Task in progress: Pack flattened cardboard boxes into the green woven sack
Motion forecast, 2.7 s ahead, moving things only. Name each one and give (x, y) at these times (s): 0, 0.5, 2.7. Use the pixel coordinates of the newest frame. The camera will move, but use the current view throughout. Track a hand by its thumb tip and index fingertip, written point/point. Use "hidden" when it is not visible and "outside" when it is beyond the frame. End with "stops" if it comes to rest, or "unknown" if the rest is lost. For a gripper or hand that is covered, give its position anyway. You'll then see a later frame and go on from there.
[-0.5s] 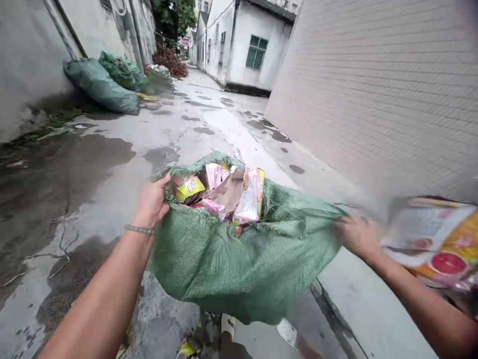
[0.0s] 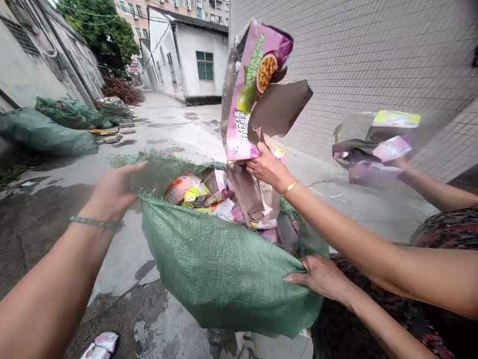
green woven sack: (228, 259) (235, 287) (264, 247)
bunch of flattened colorful cardboard boxes: (217, 201) (217, 201) (223, 230)
left hand: (148, 167)/(150, 162) (153, 200)/(154, 193) (178, 292)/(149, 279)

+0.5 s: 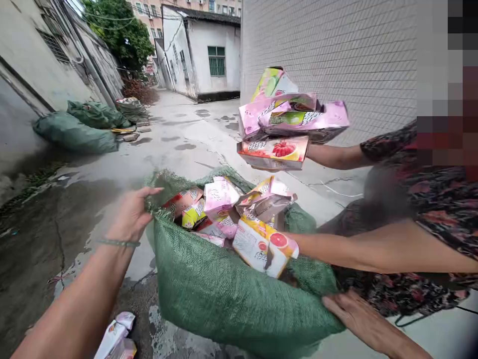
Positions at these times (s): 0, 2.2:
green woven sack: (239, 279) (271, 244)
bunch of flattened colorful cardboard boxes: (220, 214) (231, 224)
left hand: (163, 192)/(164, 185) (186, 280)/(159, 265)
right hand: (324, 304)/(322, 308) (223, 238)/(223, 227)

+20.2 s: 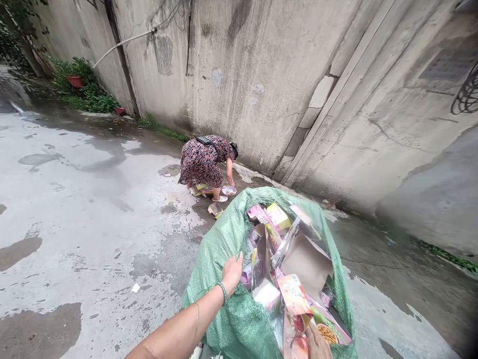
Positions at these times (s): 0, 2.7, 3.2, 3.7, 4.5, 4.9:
green woven sack: (261, 279) (270, 307) hidden hidden (259, 297) (251, 299)
bunch of flattened colorful cardboard boxes: hidden (272, 261) (272, 261) (252, 260) (266, 256) (264, 257)
left hand: (240, 252)/(237, 256) (195, 221)/(198, 222) unknown

